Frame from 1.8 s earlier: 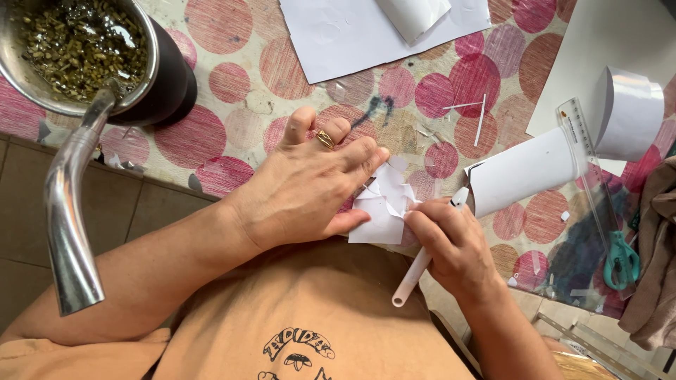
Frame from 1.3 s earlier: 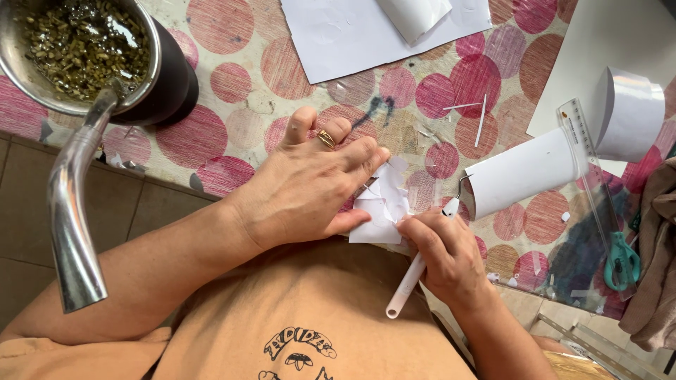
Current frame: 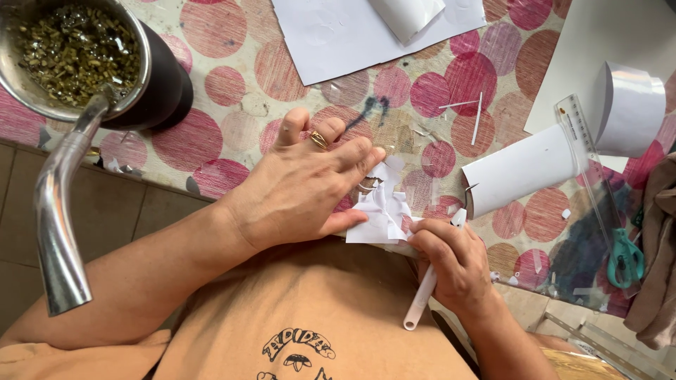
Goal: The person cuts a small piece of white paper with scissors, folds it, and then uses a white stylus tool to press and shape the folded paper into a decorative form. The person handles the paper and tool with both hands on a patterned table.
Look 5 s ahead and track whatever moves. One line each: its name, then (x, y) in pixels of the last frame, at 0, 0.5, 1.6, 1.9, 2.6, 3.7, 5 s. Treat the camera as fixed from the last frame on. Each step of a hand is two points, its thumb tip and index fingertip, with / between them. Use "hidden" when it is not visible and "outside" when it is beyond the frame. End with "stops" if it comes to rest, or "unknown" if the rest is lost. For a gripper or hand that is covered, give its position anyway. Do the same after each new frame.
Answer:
white hook-tipped stylus tool: (435, 268) (437, 270) (508, 199) (507, 205) (496, 217) (495, 211) (489, 220)
left hand: (367, 219)/(379, 147) (366, 220)/(379, 147) (370, 220)/(382, 143) (367, 218)/(395, 142) (362, 221)/(389, 152) stops
right hand: (422, 247)/(414, 236) (426, 250)/(415, 240) (441, 183)/(456, 180) (438, 187)/(458, 188) (427, 197)/(442, 193) (426, 196)/(446, 197) (422, 198)/(445, 201)

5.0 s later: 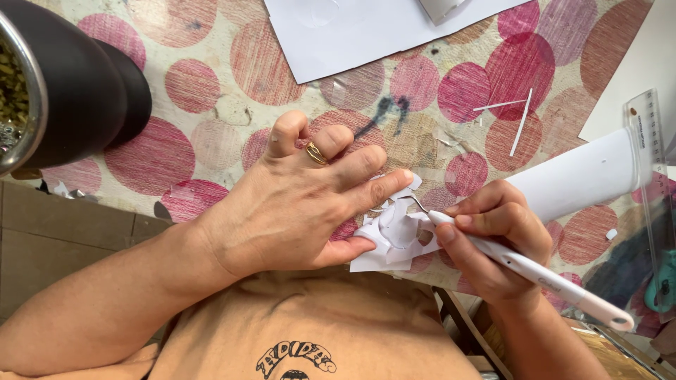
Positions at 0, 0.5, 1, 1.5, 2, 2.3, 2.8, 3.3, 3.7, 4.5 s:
white hook-tipped stylus tool: (525, 266) (539, 253) (531, 256) (532, 258) (531, 259) (535, 258) (553, 256) (539, 266) (538, 264) (538, 260)
right hand: (442, 227)/(470, 234) (450, 224)/(477, 228) (448, 221)/(471, 225) (449, 224)/(472, 228) (444, 225)/(469, 233) (443, 232)/(465, 234) (459, 240)/(478, 240) (454, 225)/(475, 229) (453, 222)/(474, 226) (456, 215)/(477, 223)

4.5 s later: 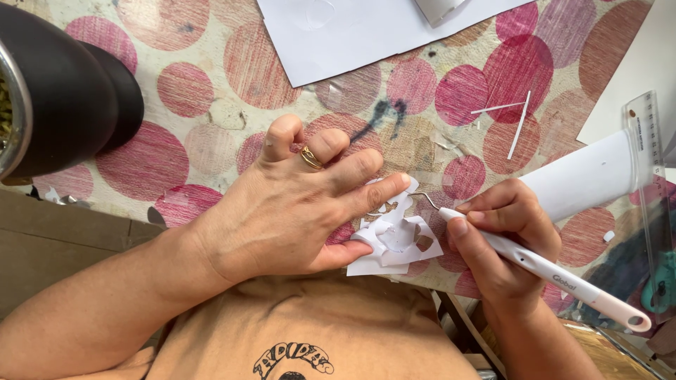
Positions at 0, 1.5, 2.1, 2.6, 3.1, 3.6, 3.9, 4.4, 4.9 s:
white hook-tipped stylus tool: (538, 265) (543, 273) (542, 273) (533, 275) (532, 276) (533, 273) (545, 296) (525, 276) (508, 288)
small cut white paper piece: (393, 233) (393, 233) (393, 233) (392, 233) (393, 233) (394, 234) (407, 226) stops
left hand: (366, 255)/(402, 177) (364, 255)/(403, 179) (365, 255)/(402, 178) (366, 255)/(402, 179) (365, 255)/(403, 179) (367, 254)/(406, 177) (387, 250)/(386, 171) (396, 240)/(390, 179) (403, 244)/(407, 169)
right hand: (455, 219)/(477, 227) (455, 226)/(478, 235) (456, 225)/(477, 234) (450, 230)/(476, 236) (447, 231)/(472, 236) (448, 225)/(474, 235) (478, 237)/(504, 248) (449, 219)/(474, 231) (440, 226)/(465, 237)

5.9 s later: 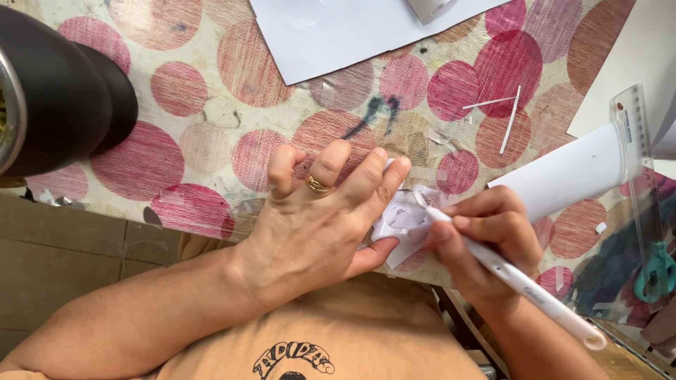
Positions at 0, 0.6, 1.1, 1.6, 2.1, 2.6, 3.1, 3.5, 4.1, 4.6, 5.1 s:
white hook-tipped stylus tool: (511, 274) (502, 279) (507, 275) (515, 261) (518, 262) (520, 257) (520, 256) (527, 255) (542, 258) (569, 270) (483, 362)
right hand: (436, 229)/(459, 234) (438, 220)/(461, 232) (441, 219)/(463, 231) (446, 215)/(467, 225) (450, 212)/(470, 223) (447, 212)/(471, 226) (445, 212)/(468, 222) (448, 215)/(476, 227) (457, 223)/(481, 231) (490, 241)/(507, 243) (460, 283)/(467, 284)

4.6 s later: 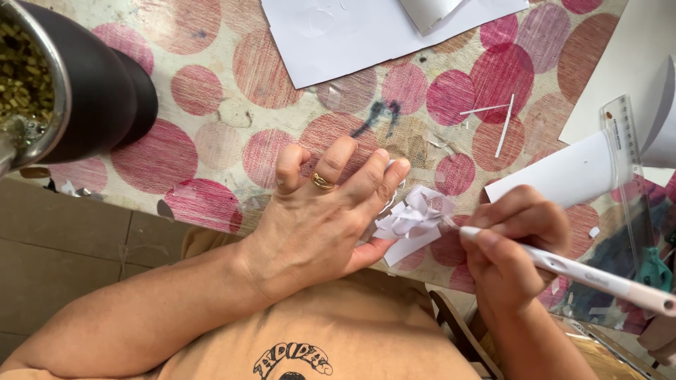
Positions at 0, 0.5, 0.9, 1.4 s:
white hook-tipped stylus tool: (560, 265) (478, 353) (432, 264) (432, 267)
small cut white paper piece: (411, 221) (404, 224) (392, 232) (392, 229)
right hand: (485, 238)/(502, 240) (457, 278)/(463, 278) (394, 246)/(395, 209) (392, 249)/(406, 227)

